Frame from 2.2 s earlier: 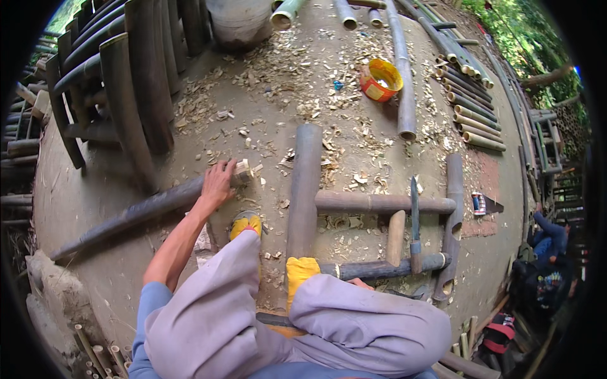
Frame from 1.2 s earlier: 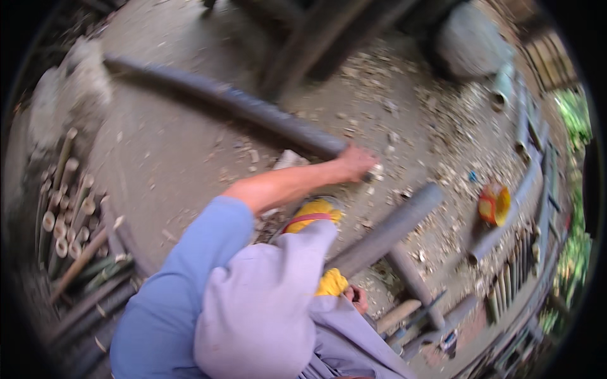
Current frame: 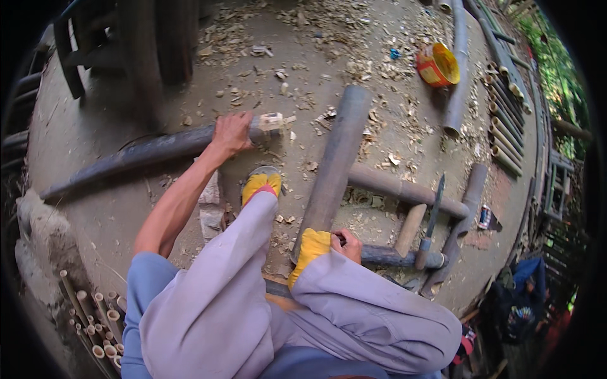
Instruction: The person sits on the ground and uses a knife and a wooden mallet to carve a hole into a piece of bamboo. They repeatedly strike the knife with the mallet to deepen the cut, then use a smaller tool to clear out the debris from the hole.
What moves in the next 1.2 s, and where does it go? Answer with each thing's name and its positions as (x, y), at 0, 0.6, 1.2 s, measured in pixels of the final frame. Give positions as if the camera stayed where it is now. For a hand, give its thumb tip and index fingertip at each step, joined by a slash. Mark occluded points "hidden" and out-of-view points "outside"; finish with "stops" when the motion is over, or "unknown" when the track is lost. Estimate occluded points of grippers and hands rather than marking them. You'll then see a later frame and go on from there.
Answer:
thick dark bamboo pole with a carved end: (161, 150) (158, 193) (180, 210)
left hand: (250, 145)/(248, 120) (262, 187)/(261, 157) (125, 208)/(144, 189)
right hand: (334, 236)/(334, 233) (291, 197)/(282, 158) (430, 213)/(428, 182)

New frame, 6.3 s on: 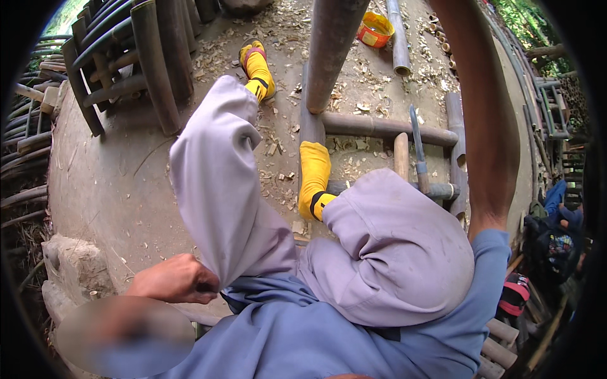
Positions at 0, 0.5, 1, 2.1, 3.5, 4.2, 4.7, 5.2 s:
thick dark bamboo pole with a carved end: hidden (322, 36) (330, 8) outside (235, 32) (239, 31) (245, 23) (258, 13)
long-bladed knife: (418, 150) (418, 150) (418, 150) (418, 159) (350, 120) (347, 117) (404, 114) (328, 61)
left hand: (204, 282)/(209, 276) outside outside (346, 7)/outside outside outside outside unknown

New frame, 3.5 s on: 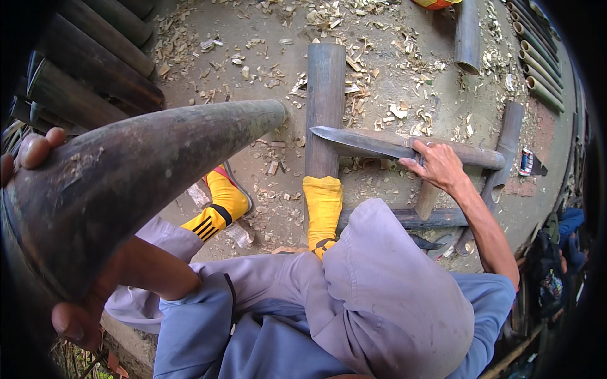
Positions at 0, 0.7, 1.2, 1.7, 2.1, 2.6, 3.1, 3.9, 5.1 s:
thick dark bamboo pole with a carved end: (123, 180) (125, 181) (123, 190) (116, 193) (109, 195) (117, 208) (147, 211) (159, 224) (112, 227)
long-bladed knife: (375, 145) (371, 141) (451, 140) (347, 59) (349, 57) (364, 66) (397, 115) (458, 155) (455, 166)
right hand: (402, 161)/(421, 154) (403, 155)/(420, 151) (443, 165)/(450, 164) (336, 123)/(345, 103) (336, 120)/(349, 98) (370, 123)/(377, 104) (425, 144)/(428, 131) (446, 194)/(466, 179) (386, 180)/(395, 145)

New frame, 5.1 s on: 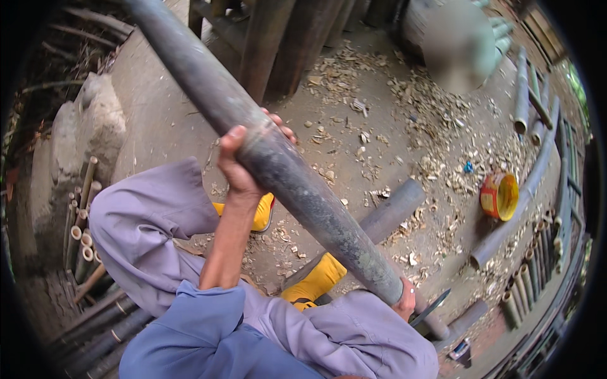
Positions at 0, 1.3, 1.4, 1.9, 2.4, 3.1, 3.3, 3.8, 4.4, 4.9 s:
thick dark bamboo pole with a carved end: (266, 152) (199, 95) (184, 90) (198, 34) stops
long-bladed knife: (430, 309) (430, 309) (430, 309) (425, 316) (428, 240) (446, 197) (456, 193) (513, 197) (491, 184) (463, 151)
wooden mallet: hidden hidden hidden (314, 332) (292, 334) (374, 326) (402, 303) (384, 296) (402, 304) (402, 304)
long pale gray bamboo pole: (527, 189) (527, 189) (527, 189) (527, 189) (527, 189) (527, 189) (527, 189) (527, 189) (545, 233) (556, 208)
left hand: (232, 130)/(266, 111) (218, 118)/(221, 121) (197, 112)/(198, 113) (363, 182)/(369, 174) (394, 239)/(393, 227) (409, 203)/(407, 194) (406, 201)/(412, 187) (480, 178)/(489, 172) (453, 188)/(447, 175) (418, 164)/(412, 154)
right hand: (379, 294)/(403, 278) (378, 263)/(391, 249) (398, 288)/(413, 279) (386, 321)/(395, 325) (292, 330)/(315, 334) (371, 314)/(401, 320) (396, 287)/(425, 302) (366, 296)/(390, 310) (473, 259)/(471, 261) (513, 234)/(518, 234)

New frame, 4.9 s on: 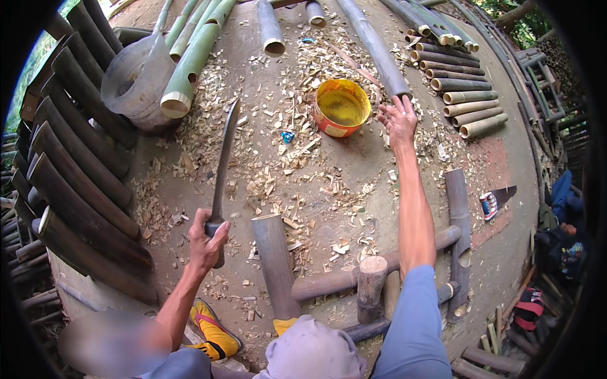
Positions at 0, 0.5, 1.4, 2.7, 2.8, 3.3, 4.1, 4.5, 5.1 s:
long-bladed knife: (222, 180) (318, 115) (233, 253) (229, 263) (226, 262) (226, 263) (226, 264) (227, 266) (234, 267)
wooden mallet: (371, 287) (371, 287) (370, 279) (303, 273) (301, 246) (265, 254) (278, 265) (280, 266) (327, 275)
long pale gray bamboo pole: (373, 45) (336, 129) stops
left hand: (227, 222)/(217, 221) (287, 131)/(288, 121) (219, 251)/(213, 246) (214, 261)/(204, 261) (215, 260)/(203, 260) (216, 260)/(198, 261) (219, 260)/(200, 262) (218, 268)/(205, 264) (202, 277)/(200, 269)
right hand: (385, 112)/(392, 102) (377, 307)/(392, 290) (352, 307)/(377, 282) (304, 291)/(319, 250) (301, 274)/(320, 228) (264, 267)/(276, 219) (280, 282)/(291, 235) (286, 282)/(294, 238) (319, 299)/(341, 266)

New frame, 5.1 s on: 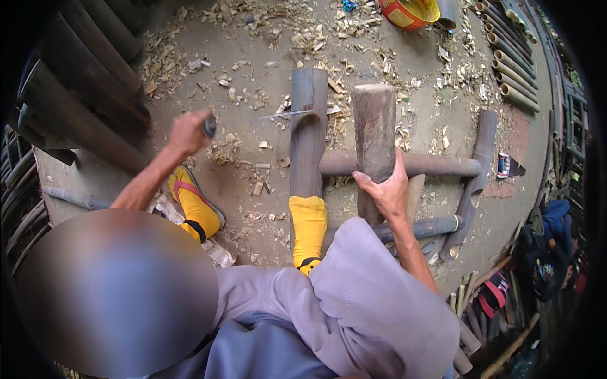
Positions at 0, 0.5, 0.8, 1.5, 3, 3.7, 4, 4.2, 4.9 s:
long-bladed knife: (261, 118) (259, 155) (263, 154) (262, 148) (268, 139) (261, 166) (264, 139) (264, 108) (265, 112)
wooden mallet: (376, 147) (350, 173) (352, 171) (293, 259) (281, 271) (326, 160) (389, 164) (367, 149) (371, 140)
left hand: (211, 134)/(211, 125) (215, 155)/(219, 142) (216, 153)/(218, 142) (217, 145)/(222, 135) (222, 133)/(226, 122) (226, 174)/(225, 160) (207, 145)/(211, 128) (213, 121)/(213, 107) (218, 120)/(215, 111)
right hand: (358, 174)/(387, 144) (344, 206)/(369, 175) (346, 204)/(371, 172) (323, 221)/(300, 213) (322, 237)/(297, 208) (340, 207)/(356, 163) (367, 190)/(409, 154) (352, 177)/(394, 132) (357, 175)/(401, 121)

